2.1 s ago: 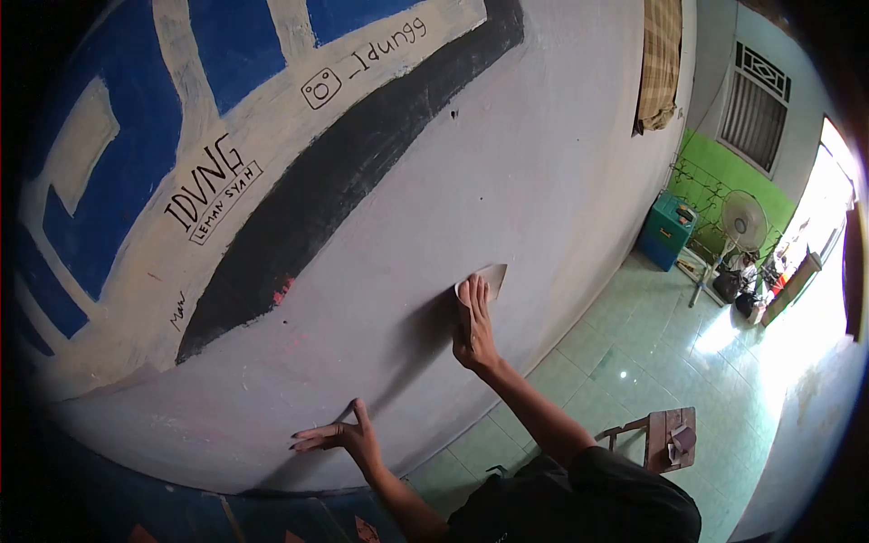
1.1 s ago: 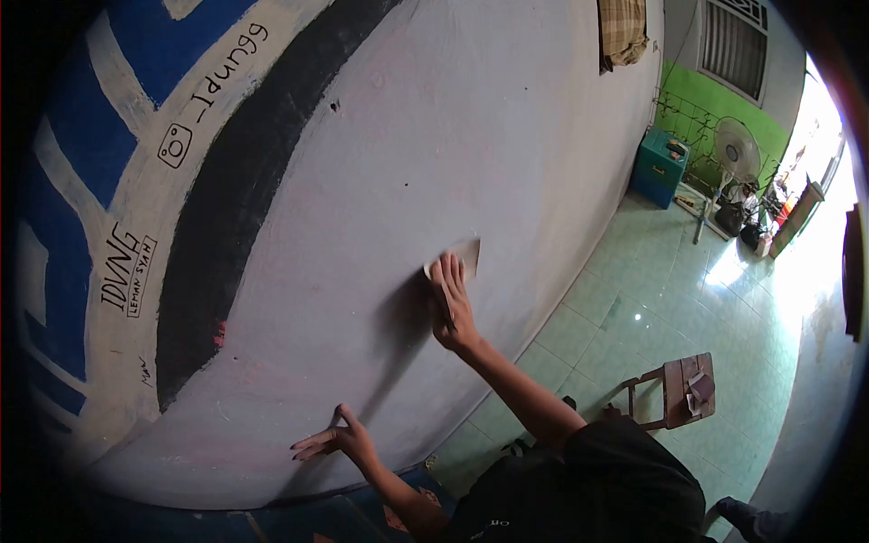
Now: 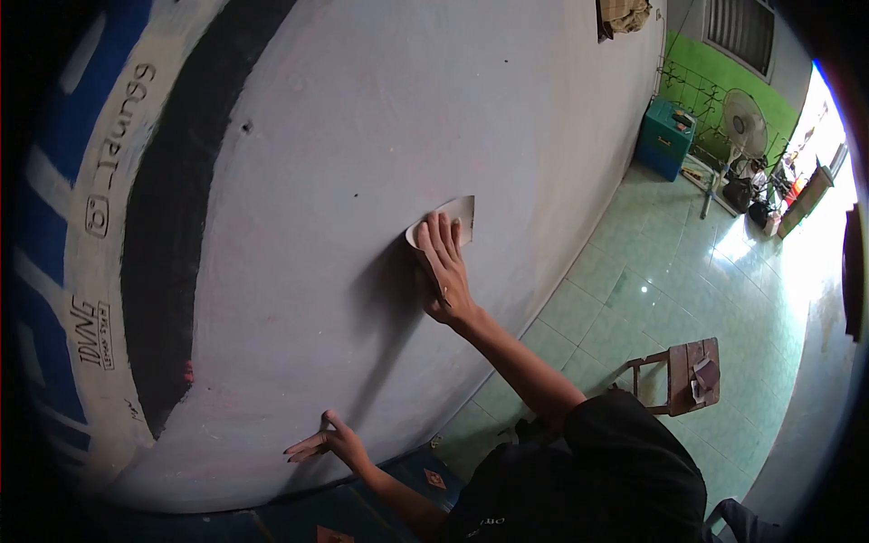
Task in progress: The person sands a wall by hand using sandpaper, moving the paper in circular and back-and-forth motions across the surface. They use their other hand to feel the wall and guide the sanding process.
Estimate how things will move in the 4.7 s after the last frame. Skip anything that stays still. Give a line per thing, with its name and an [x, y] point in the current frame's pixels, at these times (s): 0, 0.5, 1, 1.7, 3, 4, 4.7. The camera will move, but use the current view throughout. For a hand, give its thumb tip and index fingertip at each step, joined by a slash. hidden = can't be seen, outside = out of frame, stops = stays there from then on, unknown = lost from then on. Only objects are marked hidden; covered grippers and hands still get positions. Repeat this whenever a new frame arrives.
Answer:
folded sandpaper sheet: [444, 223] [476, 213] [491, 256] [526, 212] [530, 233] [537, 219] [552, 200]
left hand: [323, 410]/[299, 427] [354, 389]/[311, 425] [367, 362]/[315, 385] [367, 358]/[317, 382] [364, 387]/[316, 395] [425, 391]/[421, 377] [524, 230]/[520, 221]
right hand: [417, 262]/[421, 219] [446, 250]/[455, 208] [481, 279]/[474, 250] [511, 222]/[518, 194] [518, 233]/[522, 226] [528, 212]/[520, 210] [541, 204]/[547, 180]

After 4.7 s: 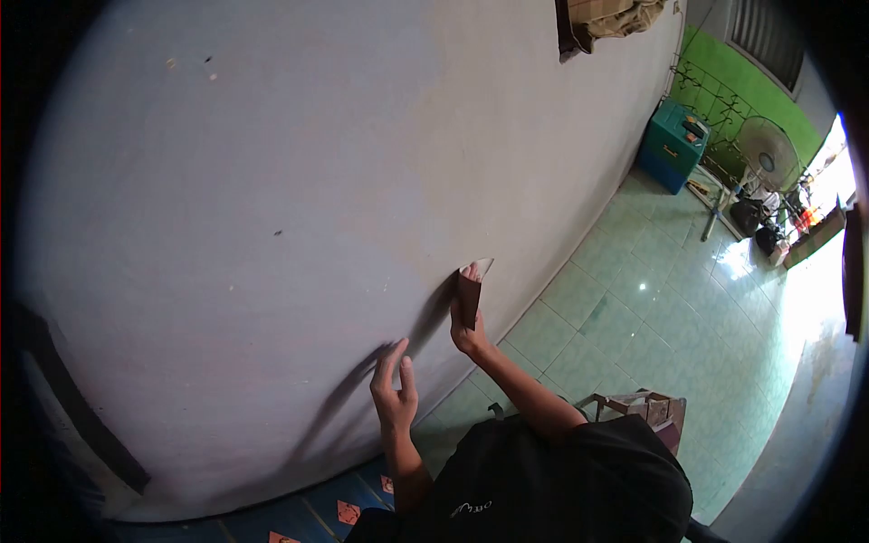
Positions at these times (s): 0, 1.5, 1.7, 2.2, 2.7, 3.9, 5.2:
folded sandpaper sheet: [471, 289] [443, 325] [406, 325] [405, 364] [394, 390] [331, 438] [297, 432]
left hand: [405, 355]/[404, 340] [389, 386]/[380, 376] [389, 399]/[380, 390] [324, 442]/[310, 435] [305, 473]/[293, 465] [267, 487]/[249, 488] [276, 479]/[253, 482]
right hand: [457, 293]/[467, 263] [444, 342]/[420, 322] [410, 357]/[384, 334] [418, 381]/[382, 368] [402, 407]/[369, 394] [346, 449]/[316, 444] [307, 450]/[285, 434]

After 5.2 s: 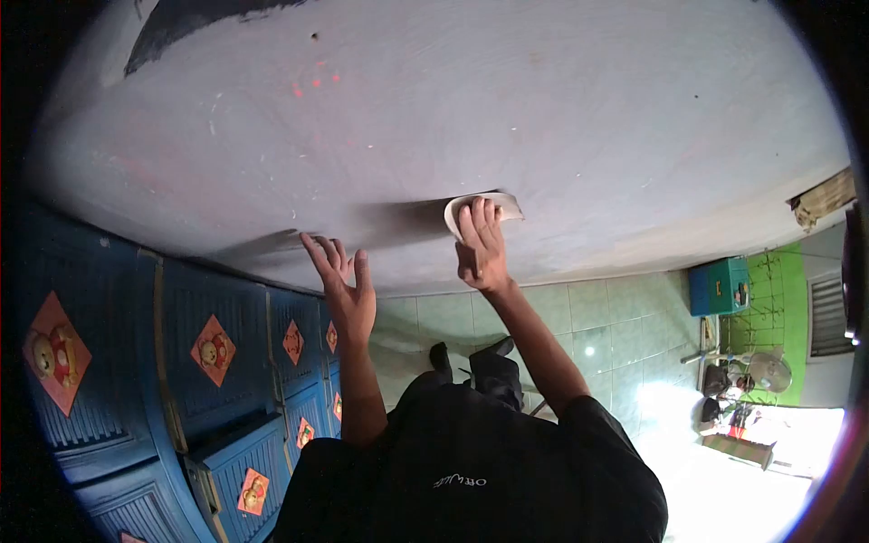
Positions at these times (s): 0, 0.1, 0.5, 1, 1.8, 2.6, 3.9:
folded sandpaper sheet: [479, 213] [481, 230] [511, 219] [494, 238] [489, 234] [491, 237] [519, 208]
left hand: [361, 251]/[303, 233] [362, 252]/[304, 233] [367, 250]/[307, 230] [369, 249]/[307, 230] [376, 246]/[313, 231] [382, 245]/[316, 227] [292, 249]/[289, 222]
right hand: [454, 242]/[462, 204] [459, 252]/[468, 214] [481, 238]/[500, 205] [472, 254]/[487, 221] [462, 243]/[486, 210] [468, 243]/[492, 214] [487, 213]/[515, 184]

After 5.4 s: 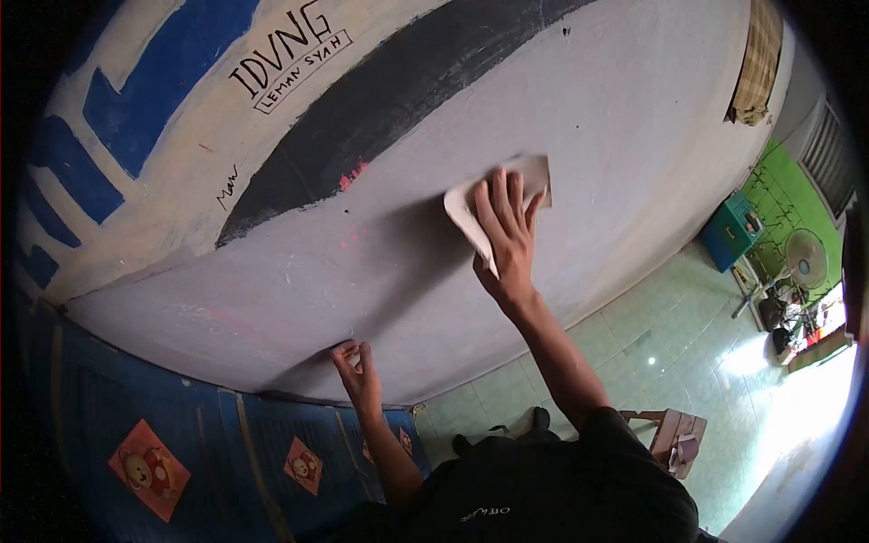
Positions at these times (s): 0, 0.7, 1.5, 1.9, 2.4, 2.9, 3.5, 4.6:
folded sandpaper sheet: [494, 200] [493, 208] [482, 213] [484, 214] [465, 242] [428, 273] [382, 248] [333, 248]
left hand: [362, 341]/[352, 338] [365, 348]/[355, 343] [365, 345]/[355, 340] [365, 347]/[355, 342] [367, 349]/[357, 340] [367, 353]/[358, 341] [359, 357]/[352, 343] [356, 359]/[348, 347]
right hand: [464, 226]/[479, 178] [466, 230]/[479, 187] [458, 238]/[467, 192] [461, 240]/[469, 197] [453, 267]/[449, 224] [415, 295]/[413, 258] [356, 277]/[364, 227] [314, 278]/[316, 227]

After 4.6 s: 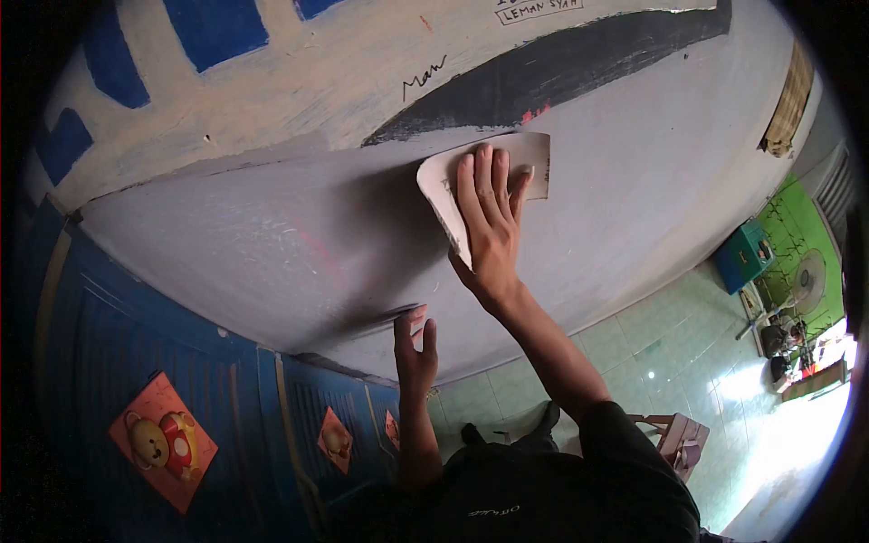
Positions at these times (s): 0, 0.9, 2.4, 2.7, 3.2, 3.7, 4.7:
folded sandpaper sheet: [479, 182] [382, 194] [438, 244] [426, 219] [459, 278] [457, 290] [487, 324]
left hand: [431, 320]/[422, 307] [394, 329]/[387, 317] [397, 331]/[390, 319] [393, 323]/[387, 312] [389, 319]/[386, 313] stops
right hand: [447, 212]/[466, 157] [369, 237]/[351, 167] [426, 264]/[437, 215] [421, 240]/[421, 190] [443, 295]/[454, 259] [439, 305]/[453, 272] [463, 317]/[467, 313]

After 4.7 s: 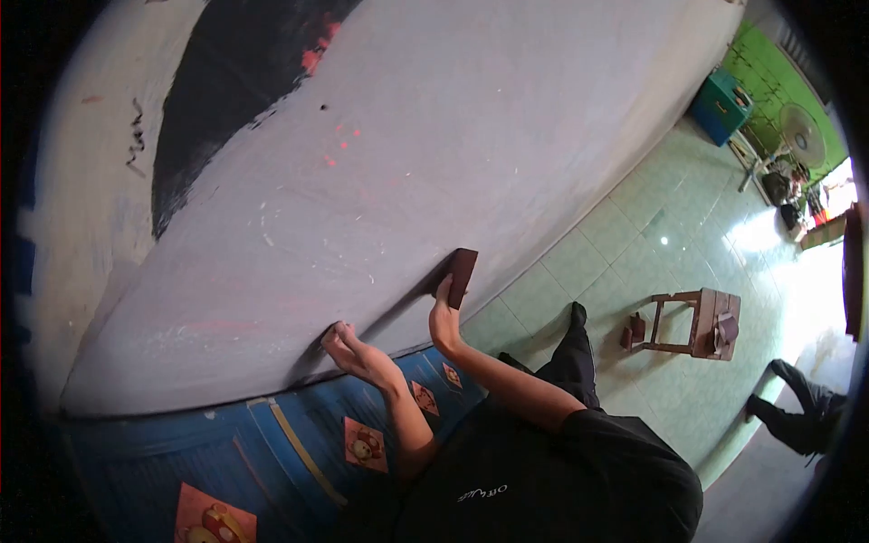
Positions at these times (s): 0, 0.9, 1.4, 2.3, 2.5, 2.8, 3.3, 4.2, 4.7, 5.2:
folded sandpaper sheet: [460, 276] [502, 247] [562, 170] [632, 77] [650, 45] [643, 57] [649, 52] [657, 69] [666, 53] [669, 60]
left hand: [337, 325]/[343, 323] [398, 297]/[399, 292] [420, 286]/[421, 280] [588, 143]/[583, 136] [588, 139]/[579, 132] stops
right hand: [430, 280]/[436, 270] [517, 222]/[496, 219] [545, 166]/[557, 139] [619, 92]/[622, 66] [637, 63]/[641, 35] [629, 75]/[635, 47] [635, 68]/[641, 44] [647, 71]/[643, 47] [657, 53]/[655, 32] [658, 55]/[660, 41]

